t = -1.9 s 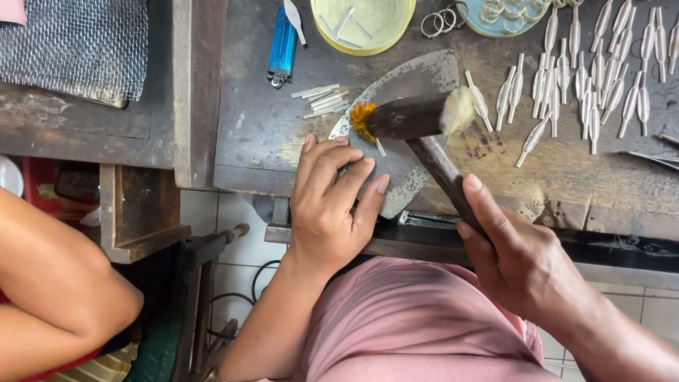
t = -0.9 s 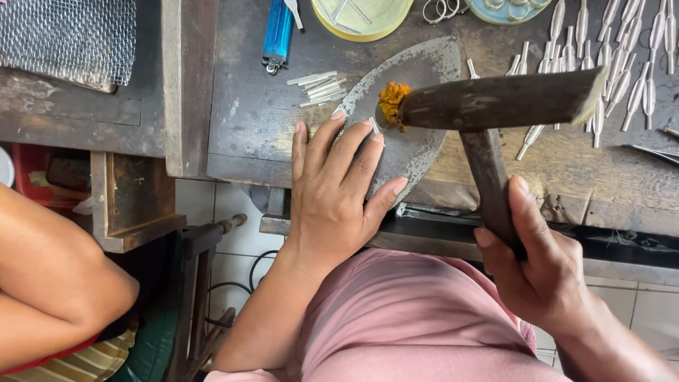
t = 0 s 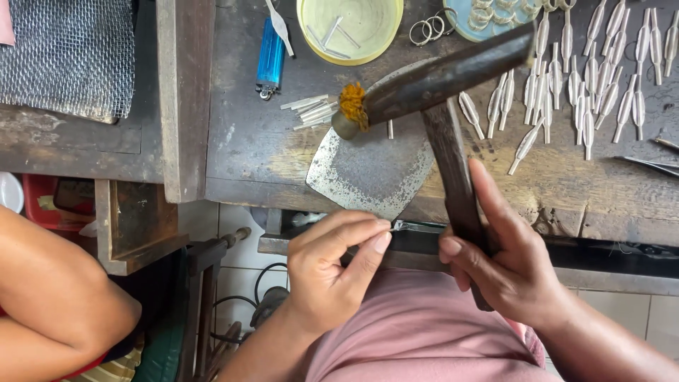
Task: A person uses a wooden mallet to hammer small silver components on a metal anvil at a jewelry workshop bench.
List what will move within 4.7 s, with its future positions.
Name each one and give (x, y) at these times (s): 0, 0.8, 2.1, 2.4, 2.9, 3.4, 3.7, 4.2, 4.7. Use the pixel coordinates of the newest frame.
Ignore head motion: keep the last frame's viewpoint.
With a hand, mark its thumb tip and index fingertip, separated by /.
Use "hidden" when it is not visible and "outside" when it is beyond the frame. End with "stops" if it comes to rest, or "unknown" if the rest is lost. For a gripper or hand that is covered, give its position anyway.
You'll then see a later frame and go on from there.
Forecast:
wooden mallet with orange cloth: (437, 108) (407, 86) (422, 171) (425, 169) (432, 136) (331, 128) (344, 133) (402, 60) (419, 38)
thin silver strip: (389, 230) (400, 253) hidden hidden hidden (385, 213) (389, 213) (395, 214) (397, 210)
left hand: (386, 235)/(388, 227) (388, 259)/(390, 264) (352, 170)/(342, 191) (351, 166)/(340, 192) (350, 189)/(354, 202) (382, 210)/(375, 227) (390, 212)/(391, 226) (385, 220)/(385, 223) (378, 223)/(383, 230)
right hand: (453, 247)/(476, 167) (415, 244)/(448, 144) (474, 254)/(480, 211) (475, 253)/(483, 211) (465, 246)/(486, 193) (391, 224)/(408, 177) (405, 216)/(424, 179) (412, 217)/(455, 135) (416, 212)/(463, 115)

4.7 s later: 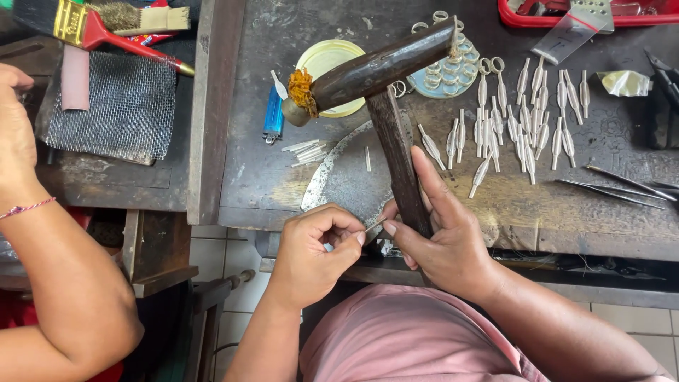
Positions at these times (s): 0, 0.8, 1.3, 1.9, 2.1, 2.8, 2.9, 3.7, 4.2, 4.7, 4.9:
wooden mallet with orange cloth: (380, 98) (398, 178) (395, 182) (394, 184) (411, 177) (424, 172) (424, 174) (383, 180) (385, 196) (400, 184) (401, 185)
thin silver strip: (373, 225) (350, 188) (350, 189) (348, 189) (348, 189) (346, 193) (347, 192) (353, 192) stops
left hand: (359, 237)/(362, 241) (340, 194)/(335, 206) (341, 194)/(333, 204) (341, 194)/(334, 205) (332, 199)/(333, 208) (343, 210)/(342, 209) (349, 212)/(347, 205) (351, 213)/(344, 203) (342, 212)/(336, 208) (368, 238)/(351, 211) (352, 242)/(354, 236)
right hand: (389, 227)/(417, 150) (453, 261)/(451, 216) (452, 260)/(449, 217) (448, 262)/(446, 219) (457, 259)/(462, 218) (461, 257)/(472, 217) (461, 259)/(471, 217) (436, 260)/(432, 217) (436, 268)/(432, 228) (445, 267)/(451, 225) (445, 269)/(452, 226)

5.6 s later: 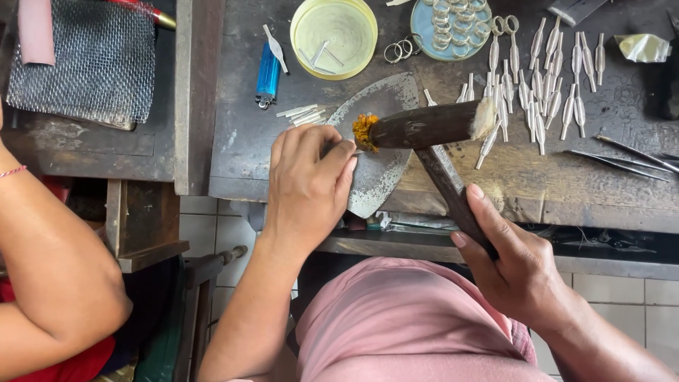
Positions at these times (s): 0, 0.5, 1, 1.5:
wooden mallet with orange cloth: (428, 145) (433, 138) (427, 140) (399, 132)
thin silver strip: (356, 153) (351, 152) (345, 151) (339, 150)
left hand: (351, 157)/(351, 151) (357, 174)/(354, 156) (360, 185)/(353, 165) (348, 185)/(340, 171)
right hand: (463, 241)/(478, 195) (466, 235)/(482, 192) (463, 234)/(477, 191) (438, 223)/(448, 179)

